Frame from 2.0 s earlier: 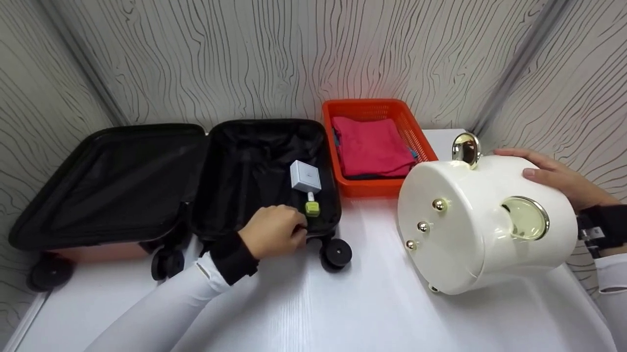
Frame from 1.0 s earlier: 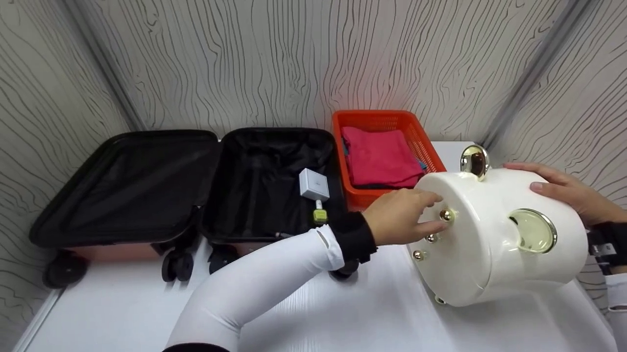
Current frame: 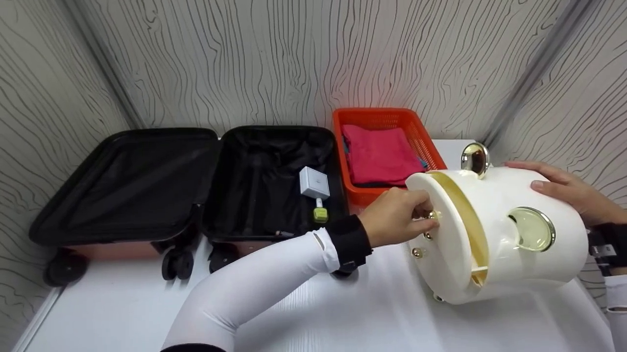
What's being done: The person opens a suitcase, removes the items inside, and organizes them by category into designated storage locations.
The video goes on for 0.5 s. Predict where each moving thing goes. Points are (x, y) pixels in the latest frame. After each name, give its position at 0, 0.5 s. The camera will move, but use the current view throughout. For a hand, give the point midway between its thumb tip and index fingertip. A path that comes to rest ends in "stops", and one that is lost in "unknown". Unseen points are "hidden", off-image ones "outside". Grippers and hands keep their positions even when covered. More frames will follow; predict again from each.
cream top drawer with gold knob: (441, 218) (424, 221)
left hand: (439, 229) (415, 230)

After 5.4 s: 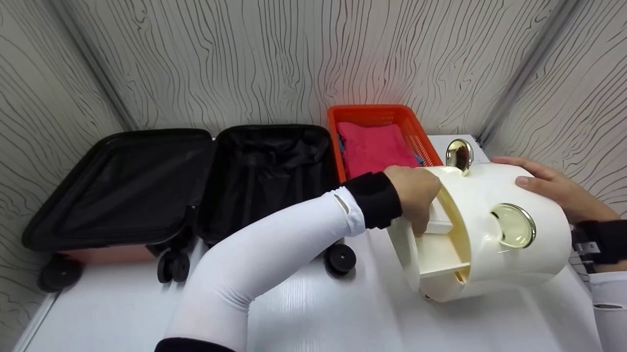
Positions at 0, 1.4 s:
cream top drawer with gold knob: (423, 240) (407, 222)
small white box: (439, 218) (425, 210)
left hand: (425, 228) (396, 231)

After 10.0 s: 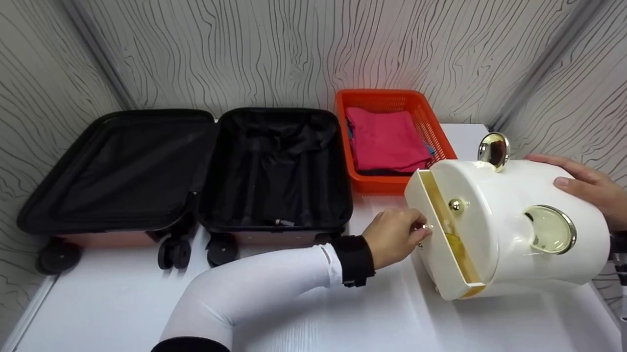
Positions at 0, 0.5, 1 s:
left hand: (435, 238) (448, 237) (430, 256)

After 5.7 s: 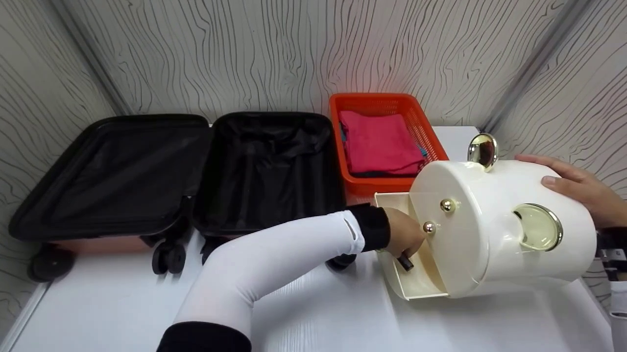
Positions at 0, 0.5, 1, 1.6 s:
cream bottom drawer with gold knob: (406, 268) (406, 268) (406, 268) (401, 245)
left hand: (401, 257) (403, 262) (395, 241) (384, 265)

